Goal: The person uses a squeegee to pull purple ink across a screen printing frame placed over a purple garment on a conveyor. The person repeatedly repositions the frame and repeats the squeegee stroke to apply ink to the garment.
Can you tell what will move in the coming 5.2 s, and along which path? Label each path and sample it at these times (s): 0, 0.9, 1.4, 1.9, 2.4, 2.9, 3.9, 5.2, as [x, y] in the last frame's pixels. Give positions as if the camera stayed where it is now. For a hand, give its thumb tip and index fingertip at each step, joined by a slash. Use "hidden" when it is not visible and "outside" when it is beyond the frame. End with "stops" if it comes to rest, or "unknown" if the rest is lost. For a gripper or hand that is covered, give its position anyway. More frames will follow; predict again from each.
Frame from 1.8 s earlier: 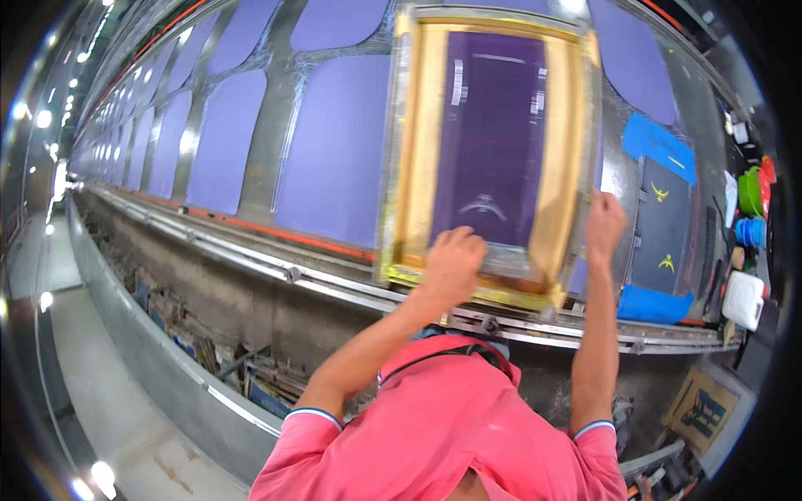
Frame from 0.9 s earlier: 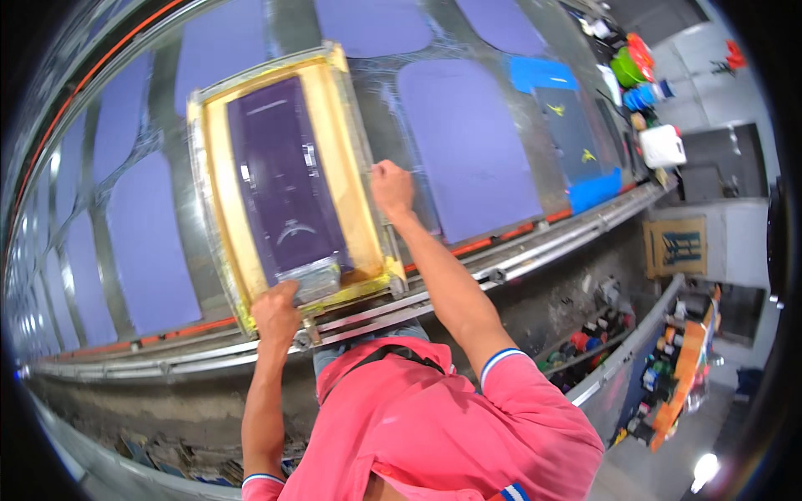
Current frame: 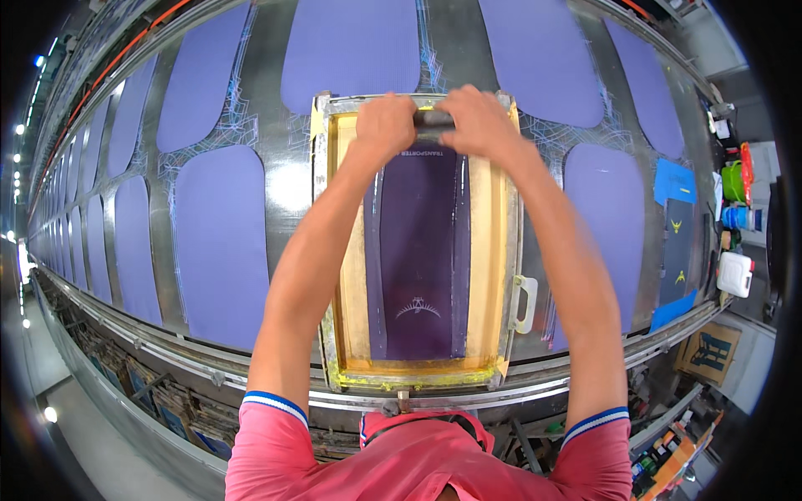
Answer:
yellow screen printing frame: [417, 238] [417, 238] [417, 238] [417, 238] [414, 237] [338, 230] [259, 232] [244, 242]
gray squeegee: [429, 120] [414, 346] [422, 109] [416, 311] [422, 350] [349, 356] [236, 323] [236, 336]
left hand: [403, 121]/[408, 113] [396, 349]/[404, 344] [397, 113]/[401, 111] [394, 311]/[407, 302] [398, 357]/[410, 343] [328, 361]/[338, 350] [227, 330]/[230, 322] [225, 337]/[233, 332]
right hand: [447, 131]/[441, 111] [433, 348]/[429, 341] [445, 116]/[439, 114] [435, 311]/[430, 305] [524, 257]/[529, 254] [461, 259]/[465, 276] [320, 257]/[335, 254] [247, 339]/[246, 334]

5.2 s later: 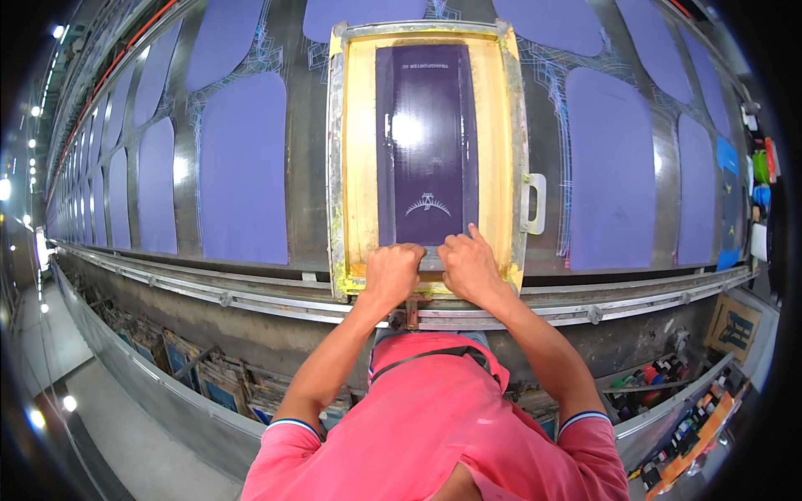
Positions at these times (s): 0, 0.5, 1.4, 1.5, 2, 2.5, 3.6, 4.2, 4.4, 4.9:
yellow screen printing frame: [427, 150] [427, 150] [427, 150] [427, 150] [423, 130] [323, 145] [325, 153] stops
gray squeegee: [430, 259] [431, 40] [427, 258] [428, 258] [432, 253] [308, 261] [326, 50] [309, 183] [311, 262] [320, 68]
left hand: [410, 263]/[422, 255] [407, 44]/[413, 39] [405, 260]/[417, 253] [407, 262]/[418, 252] [413, 261]/[416, 250] [285, 268]/[296, 254] [307, 58]/[311, 55] [292, 186]/[299, 184] [295, 261]/[302, 258] [298, 80]/[311, 74]
right hand: [449, 260]/[446, 254] [451, 46]/[446, 42] [447, 265]/[443, 253] [445, 267]/[444, 243] [552, 149]/[548, 160] [429, 161]/[432, 169] [336, 59]/[340, 47] [331, 186]/[327, 181] [330, 265]/[327, 258] [337, 73]/[340, 72]

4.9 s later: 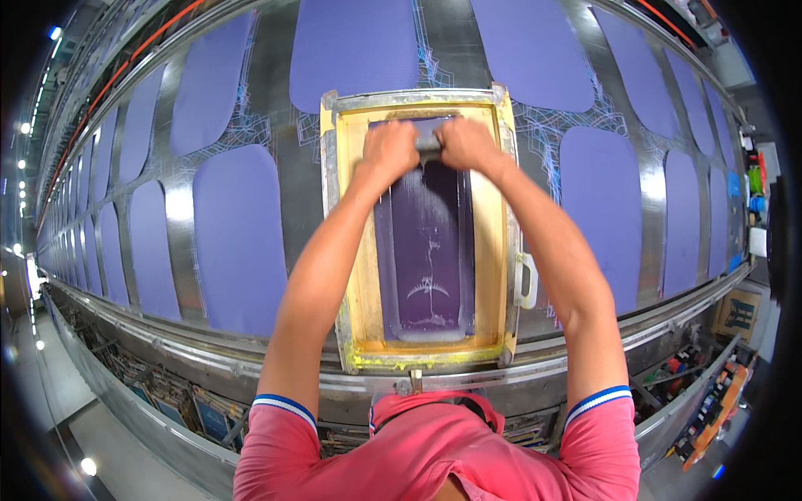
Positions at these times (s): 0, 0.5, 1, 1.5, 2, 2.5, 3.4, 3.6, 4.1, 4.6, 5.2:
yellow screen printing frame: [424, 228] [424, 228] [424, 228] [411, 212] [259, 226] [266, 232] [259, 234] stops
gray squeegee: [427, 140] [425, 169] [425, 339] [423, 331] [262, 325] [267, 325] [248, 159] [247, 238] [254, 278] [248, 132] [254, 323]
left hand: [405, 151]/[415, 145] [405, 177]/[413, 173] [411, 342]/[418, 334] [397, 343]/[407, 326] [249, 331]/[256, 319] [256, 334]/[259, 321] [233, 164]/[239, 161] [236, 240]/[240, 240] [242, 278]/[249, 274] [233, 140]/[244, 132] [244, 323]/[249, 317]
right hand: [448, 149]/[447, 146] [450, 175]/[445, 171] [445, 338]/[447, 312] [523, 229]/[522, 232] [335, 246]/[343, 249] [335, 244]/[346, 240] [260, 156]/[260, 155] [261, 237]/[258, 235] [265, 278]/[266, 277] [260, 134]/[262, 132] [266, 325]/[265, 320]

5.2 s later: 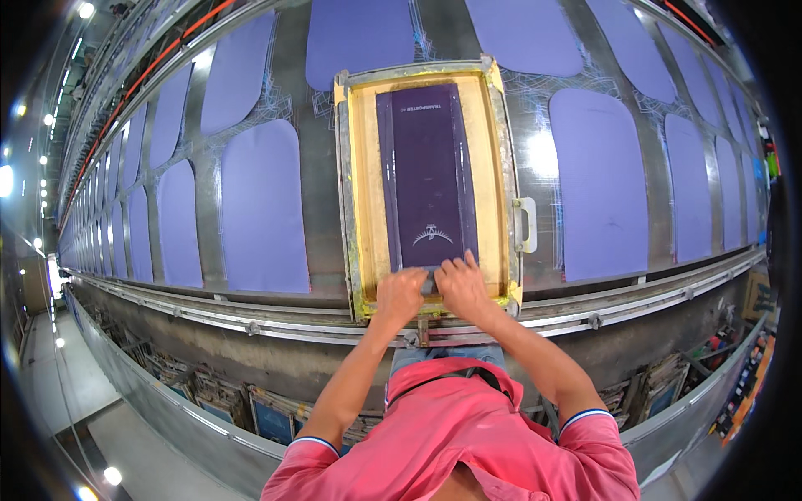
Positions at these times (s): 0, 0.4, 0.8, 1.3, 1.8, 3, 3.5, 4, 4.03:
yellow screen printing frame: [426, 183] [429, 179] [355, 174] [280, 196] stops
gray squeegee: [429, 282] [440, 279] [374, 282] [283, 283] [282, 237] [285, 280] [276, 151] [277, 138] [276, 148]
left hand: [415, 283]/[422, 275] [424, 287]/[429, 280] [358, 291]/[365, 277] [270, 290]/[278, 280] [273, 247]/[277, 239] [274, 279]/[279, 278] [262, 155]/[266, 153] [263, 144]/[266, 144] [262, 152]/[265, 152]
right hand: [447, 282]/[444, 276] [528, 187]/[532, 190] [465, 181]/[466, 195] [354, 198]/[363, 207] [331, 189]/[345, 177] [296, 280]/[296, 277] [288, 153]/[290, 151] [288, 139]/[289, 138] [287, 148]/[287, 146]

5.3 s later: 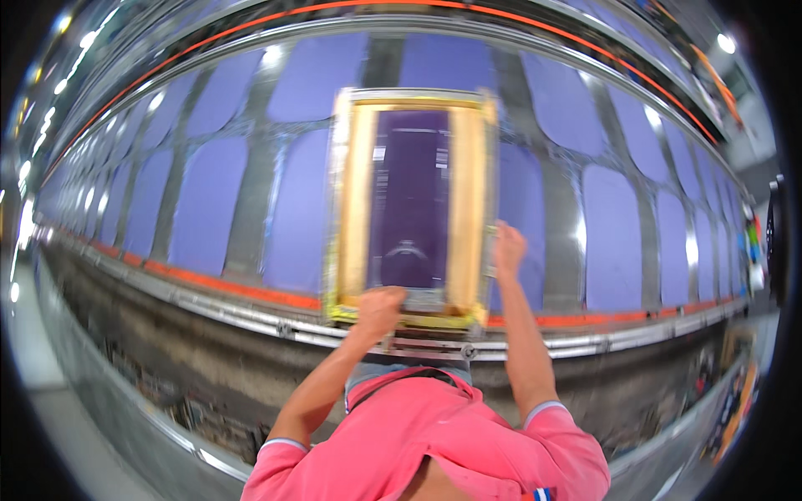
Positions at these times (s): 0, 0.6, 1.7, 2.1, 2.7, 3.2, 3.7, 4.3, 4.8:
yellow screen printing frame: [411, 203] [344, 210] [344, 213] [344, 213] [344, 213] [344, 213] [344, 213] [340, 205] [236, 202]
gray squeegee: [412, 299] [321, 301] [353, 135] [332, 257] [348, 165] [353, 142] [324, 287] [326, 288] [214, 270]
left hand: [394, 304]/[403, 296] [305, 306]/[315, 298] [337, 137]/[340, 138] [315, 257]/[319, 256] [332, 165]/[338, 166] [336, 144]/[342, 142] [311, 284]/[320, 280] [307, 290]/[317, 283] [202, 273]/[211, 266]
right hand: [502, 223]/[499, 235] [418, 221]/[421, 234] [366, 138]/[365, 139] [347, 262]/[344, 257] [362, 169]/[359, 169] [367, 146]/[366, 145] [336, 294]/[335, 281] [425, 214]/[427, 228] [287, 214]/[290, 227]

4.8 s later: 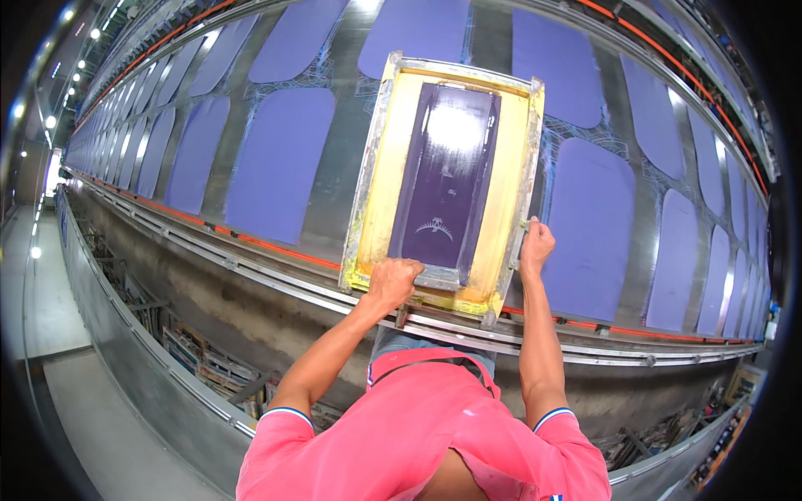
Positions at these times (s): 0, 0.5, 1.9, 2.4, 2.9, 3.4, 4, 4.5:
yellow screen printing frame: [446, 183] [439, 185] [437, 186] [437, 186] [437, 186] [437, 186] [430, 181] [304, 159]
gray squeegee: [429, 276] [411, 284] [424, 240] [449, 152] [456, 124] [415, 275] [414, 272] [273, 233]
left hand: [408, 278]/[421, 270] [398, 288]/[407, 279] [406, 239]/[418, 234] [430, 149]/[439, 150] [438, 125]/[444, 123] [400, 273]/[413, 267] [392, 275]/[399, 268] [259, 237]/[267, 230]
right hand: [537, 219]/[532, 232] [526, 218]/[526, 221] [439, 246]/[436, 240] [464, 157]/[462, 157] [470, 128]/[465, 127] [427, 280]/[430, 267] [523, 203]/[522, 213] [372, 179]/[374, 195]

